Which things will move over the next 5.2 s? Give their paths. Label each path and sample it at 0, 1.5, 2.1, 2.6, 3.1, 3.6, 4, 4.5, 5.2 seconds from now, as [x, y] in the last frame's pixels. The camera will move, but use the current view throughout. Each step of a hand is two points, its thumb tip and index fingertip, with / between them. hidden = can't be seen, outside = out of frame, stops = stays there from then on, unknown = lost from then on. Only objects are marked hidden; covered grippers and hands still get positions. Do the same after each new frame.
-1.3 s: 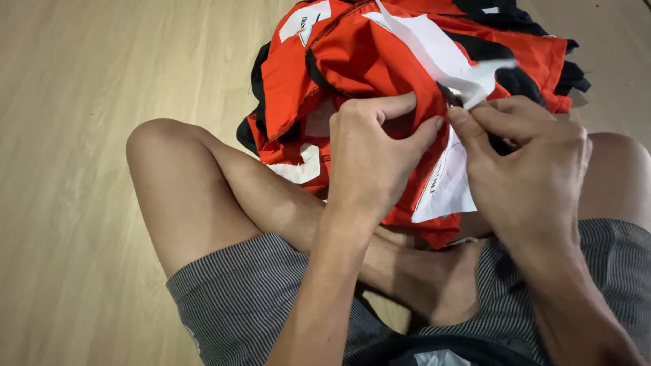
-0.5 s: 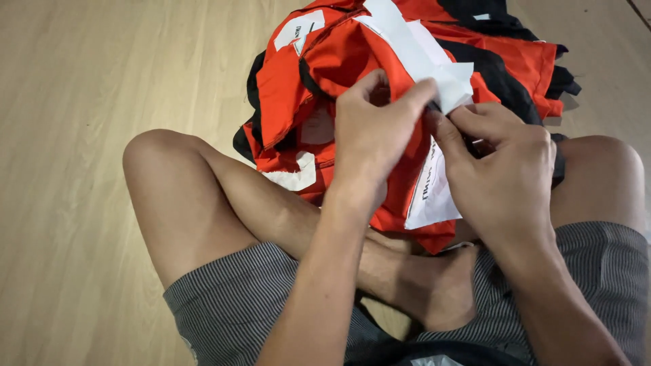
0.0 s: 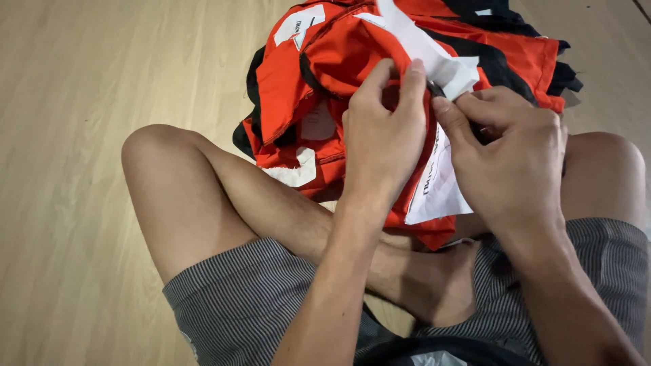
red and black shirt with white embroidery backing: [407, 91] [405, 92] [420, 99] [405, 93] [400, 96] [398, 98] [411, 105] [410, 110] [411, 113]
black thread snips: [439, 95] hidden [430, 91] hidden hidden hidden [414, 77] [410, 77] [489, 44]
white strip of backing fabric: [432, 56] [420, 53] [426, 56] [416, 51] [408, 52] [421, 55] [421, 49] [416, 46] [491, 32]
left hand: [417, 70]/[417, 89] [429, 76]/[408, 131] [407, 64]/[410, 123] [424, 64]/[421, 125] [426, 68]/[419, 125] [423, 67]/[416, 129] [394, 85]/[396, 81] [394, 91]/[392, 82] [377, 96]/[376, 91]
right hand: [444, 109]/[452, 101] [443, 113]/[438, 101] [437, 106]/[438, 103] [437, 101]/[434, 90] [433, 103]/[426, 92] [431, 109]/[427, 90] [423, 92]/[427, 73] [416, 86]/[427, 73] [490, 61]/[463, 71]

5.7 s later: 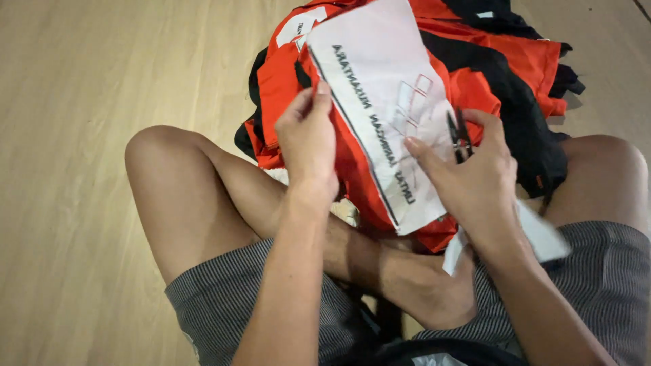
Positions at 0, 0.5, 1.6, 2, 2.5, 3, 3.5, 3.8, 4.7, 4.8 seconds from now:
red and black shirt with white embroidery backing: [407, 122] [406, 116] [410, 125] [407, 122] [431, 105] [417, 143] [410, 146] [394, 144] stops
black thread snips: [460, 138] [459, 152] [498, 103] [457, 71] [493, 62] [532, 52] [491, 57] [428, 111] [457, 75] [463, 69]
left hand: [321, 88]/[330, 89] [278, 114]/[295, 99] [387, 134]/[379, 141] [376, 131]/[386, 132] [381, 63]/[332, 29] [379, 79]/[373, 87] [367, 111]/[336, 120] [337, 93]/[353, 77] [388, 107]/[369, 102] [389, 103]/[372, 106]
right hand: [414, 145]/[469, 118] [423, 157]/[436, 159] [451, 122]/[440, 104] [423, 79]/[419, 79] outside/[526, 10] [506, 49]/[487, 98] [434, 89]/[453, 70] [400, 120]/[382, 90] [425, 84]/[418, 108] [433, 78]/[433, 103]

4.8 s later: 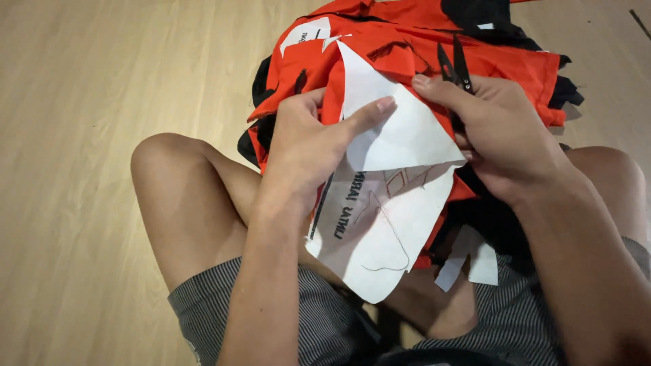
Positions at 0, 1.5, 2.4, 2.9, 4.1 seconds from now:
red and black shirt with white embroidery backing: [392, 153] [415, 150] [422, 135] [419, 109] [397, 124]
black thread snips: [457, 76] [528, 53] [556, 46] hidden [502, 106]
left hand: [385, 109]/[368, 112] [381, 116]/[373, 75] [404, 125]/[403, 131] [370, 8]/[370, 34] [418, 116]/[390, 104]
right hand: [428, 85]/[428, 109] [504, 53]/[506, 90] [480, 62]/[526, 46] [504, 55]/[498, 107] [453, 107]/[480, 88]

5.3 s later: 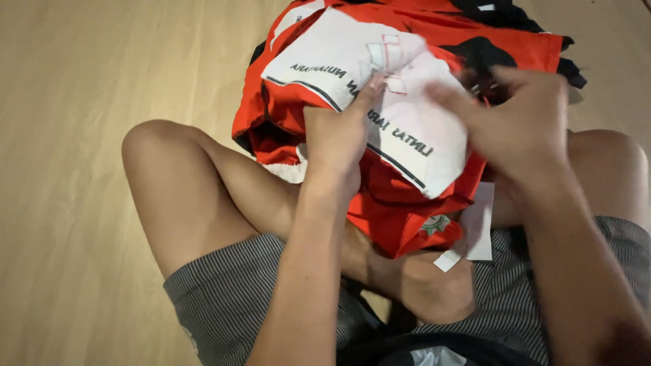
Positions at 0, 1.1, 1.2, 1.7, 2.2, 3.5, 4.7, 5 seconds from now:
black thread snips: [483, 86] [432, 143] [426, 149] [496, 145] [539, 121] [568, 131] [451, 171] [454, 177]
left hand: [376, 85]/[376, 84] [407, 127]/[395, 122] [393, 134]/[380, 128] [392, 90]/[405, 97] [392, 56]/[404, 65] [451, 51]/[457, 80] [398, 73]/[405, 69] [400, 82]/[403, 79]
right hand: [440, 93]/[459, 89] [423, 132]/[427, 116] [408, 151]/[410, 118] [453, 132]/[456, 119] [473, 113]/[483, 137] [509, 128]/[500, 119] [473, 147]/[420, 140] [475, 142]/[433, 142]

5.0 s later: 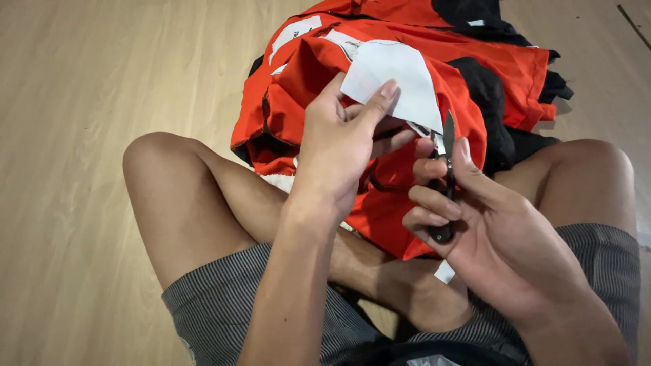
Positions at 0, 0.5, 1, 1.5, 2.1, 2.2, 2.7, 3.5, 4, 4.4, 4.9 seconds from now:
black thread snips: [444, 178] [449, 182] [465, 184] [476, 183] [476, 186] [476, 187] [481, 188] [473, 188] [467, 189] [472, 182] [475, 188]
left hand: [391, 87]/[394, 85] [394, 93]/[398, 82] [407, 98]/[402, 97] [415, 108]/[406, 106] [422, 124]/[407, 115] [420, 126]/[405, 116] [427, 135]/[410, 118] [417, 114]/[404, 111] [418, 126]/[403, 120] [418, 125]/[403, 121] [417, 120]/[405, 121]
right hand: [462, 144]/[423, 145] [463, 152]/[428, 155] [477, 144]/[435, 161] [481, 146]/[452, 171] [482, 148]/[447, 171] [481, 147]/[449, 172] [485, 146]/[455, 170] [484, 150]/[457, 167] [477, 162]/[460, 172] [485, 149]/[468, 161] [484, 163]/[471, 183]

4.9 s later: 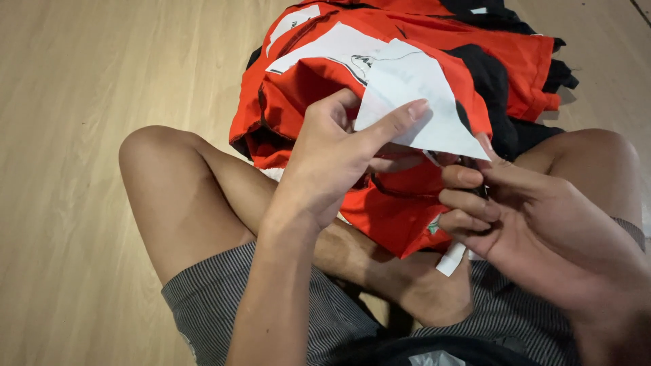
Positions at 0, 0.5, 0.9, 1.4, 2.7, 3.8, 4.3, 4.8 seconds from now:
red and black shirt with white embroidery backing: [389, 117] [386, 120] [385, 117] [384, 117] [377, 115] [391, 84] [379, 93] [379, 46]
black thread snips: [475, 181] [455, 186] [455, 173] [438, 185] [426, 175] hidden [428, 102] [416, 95]
left hand: [414, 113]/[402, 113] [421, 54]/[408, 105] [451, 44]/[439, 86] [375, 99]/[373, 83] [377, 92]/[380, 79] [364, 5]/outside [362, 57]/[342, 46] [394, 42]/[376, 27]
right hand: [485, 156]/[471, 176] [461, 158]/[446, 185] [466, 152]/[439, 165] [452, 155]/[415, 180] [435, 147]/[397, 167] [455, 24]/[416, 33] [440, 76]/[399, 90] [428, 67]/[395, 84]

